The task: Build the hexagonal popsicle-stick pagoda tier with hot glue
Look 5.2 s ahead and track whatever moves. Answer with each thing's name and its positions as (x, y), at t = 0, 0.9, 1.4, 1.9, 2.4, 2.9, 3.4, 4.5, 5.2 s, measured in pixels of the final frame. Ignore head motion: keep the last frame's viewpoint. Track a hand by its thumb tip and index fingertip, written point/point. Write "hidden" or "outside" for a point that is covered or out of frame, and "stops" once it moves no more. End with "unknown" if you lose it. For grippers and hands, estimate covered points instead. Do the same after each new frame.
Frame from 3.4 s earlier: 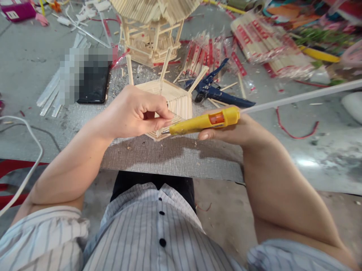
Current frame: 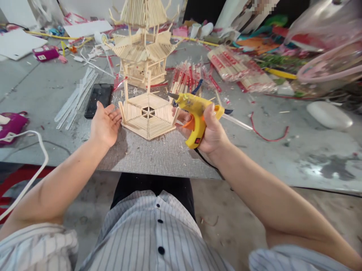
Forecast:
yellow hot glue gun: (197, 113) (267, 121) (297, 95) (268, 87) (244, 89) (250, 89) (283, 85) (280, 82) (267, 85)
thin wooden stick: hidden (208, 114) (208, 114) (208, 114) (208, 114) hidden hidden (217, 115) (213, 127)
short wooden stick: hidden (210, 99) (210, 99) (210, 99) (210, 99) (210, 99) hidden hidden (206, 113)
thin wooden stick: hidden (203, 117) (203, 117) (203, 117) (196, 119) (199, 118) hidden hidden hidden
left hand: (95, 99)/(116, 107) (162, 124)/(166, 123) (179, 139)/(183, 136) (218, 138)/(213, 126) (210, 135)/(206, 132) (194, 136)/(197, 132) (212, 107)/(213, 109) (204, 107)/(206, 106) (196, 125)/(204, 120)
right hand: (212, 103)/(188, 107) (266, 110)/(260, 116) (303, 92)/(286, 96) (264, 85)/(259, 88) (241, 85)/(238, 90) (241, 88)/(240, 91) (278, 81)/(274, 86) (277, 78)/(270, 83) (268, 76)/(257, 86)

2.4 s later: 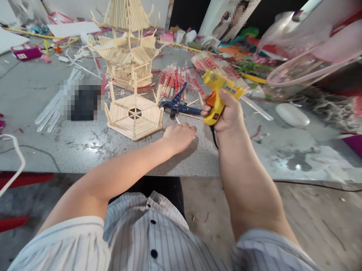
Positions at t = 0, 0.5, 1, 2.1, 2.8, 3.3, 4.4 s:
yellow hot glue gun: (218, 93) (224, 93) (250, 89) (248, 87) (238, 89) (222, 95) (205, 99)
blue cutting pliers: (178, 105) (178, 105) (176, 101) (172, 94) (170, 97) stops
thin wooden stick: (191, 116) hidden hidden (199, 116) (193, 128) (187, 122) (187, 122)
short wooden stick: (193, 102) (193, 102) hidden hidden (187, 115) (186, 118) (186, 118)
thin wooden stick: (178, 120) (180, 119) hidden hidden hidden (171, 124) (171, 124)
left hand: (192, 135)/(190, 132) (178, 136)/(181, 133) (194, 109)/(195, 111) (187, 109)/(190, 108) (180, 126)/(188, 121) (181, 144)/(183, 137) (192, 147)/(189, 133)
right hand: (216, 89)/(213, 94) (217, 92)/(216, 94) (246, 86)/(244, 90) (246, 84)/(240, 88) (238, 82)/(230, 90) (224, 84)/(217, 94) (202, 92)/(199, 99)

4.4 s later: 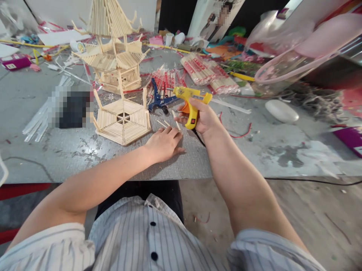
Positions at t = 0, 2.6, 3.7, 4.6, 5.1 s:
yellow hot glue gun: (192, 102) (204, 97) hidden (189, 115) (185, 117)
thin wooden stick: hidden (176, 94) (160, 126) (150, 117) (151, 115)
left hand: (183, 150)/(179, 136) (173, 114)/(180, 107) (154, 138)/(147, 149) (149, 130)/(147, 139) (149, 129)/(147, 138)
right hand: (188, 95)/(186, 102) (202, 94)/(197, 98) unknown

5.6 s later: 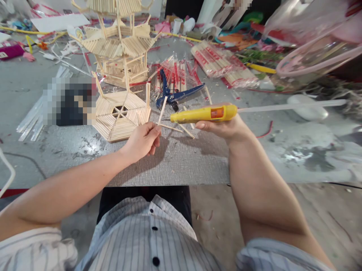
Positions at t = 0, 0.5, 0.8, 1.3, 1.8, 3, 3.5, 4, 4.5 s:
yellow hot glue gun: (205, 114) (205, 115) (208, 113) (210, 111) hidden (250, 117) (250, 123) stops
thin wooden stick: (162, 111) (163, 111) (163, 111) (164, 111) (164, 112) (164, 112) (165, 111) (170, 113) (170, 111)
short wooden stick: (192, 125) (192, 125) (192, 125) (192, 125) (192, 125) (192, 125) (192, 125) (189, 109) (186, 108)
left hand: (159, 128)/(158, 138) (160, 128)/(158, 137) (160, 128)/(159, 138) (160, 129)/(159, 138) (160, 129)/(159, 139) (160, 129)/(159, 137) (161, 128)/(159, 137) (165, 131)/(159, 141) (165, 131)/(159, 142)
right hand: (192, 128)/(194, 123) (192, 126)/(190, 121) (192, 124)/(193, 121) (192, 120)/(194, 119) (195, 118)/(208, 119) (238, 91)/(237, 116) (242, 94)/(249, 104) (187, 111)/(185, 112) (193, 109)/(187, 102)

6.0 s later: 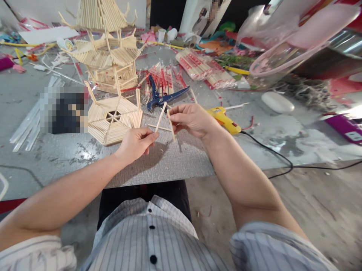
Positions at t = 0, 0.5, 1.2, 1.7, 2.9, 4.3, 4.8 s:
yellow hot glue gun: (224, 119) (224, 119) (224, 119) (224, 119) (224, 119) (224, 119) (218, 105)
thin wooden stick: (171, 125) (166, 120) (165, 121) (167, 123) (164, 124) (164, 119) (158, 117)
left hand: (159, 135)/(153, 145) (159, 136)/(157, 145) (159, 137)/(156, 145) (161, 139)/(158, 146) (156, 136)/(149, 147) (157, 134)/(160, 140) (156, 132)/(158, 139)
right hand: (163, 119)/(167, 118) (162, 116)/(169, 116) (160, 116)/(167, 116) (167, 116)/(161, 112) (163, 115)/(166, 117) (216, 102)/(218, 100) unknown

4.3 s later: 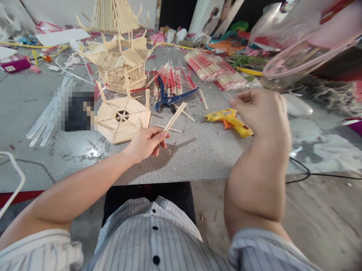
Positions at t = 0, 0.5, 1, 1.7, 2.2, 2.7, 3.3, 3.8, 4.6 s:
yellow hot glue gun: (229, 120) (229, 106) (228, 93) (217, 108) (201, 123) (199, 123) (198, 124) (199, 123) (201, 120)
thin wooden stick: (174, 117) (171, 115) (169, 114) (164, 117) stops
thin wooden stick: (176, 119) (173, 116) (171, 115) (166, 118) stops
left hand: (166, 133)/(169, 140) (165, 131)/(167, 138) (164, 130)/(166, 138) (159, 131)/(162, 139) stops

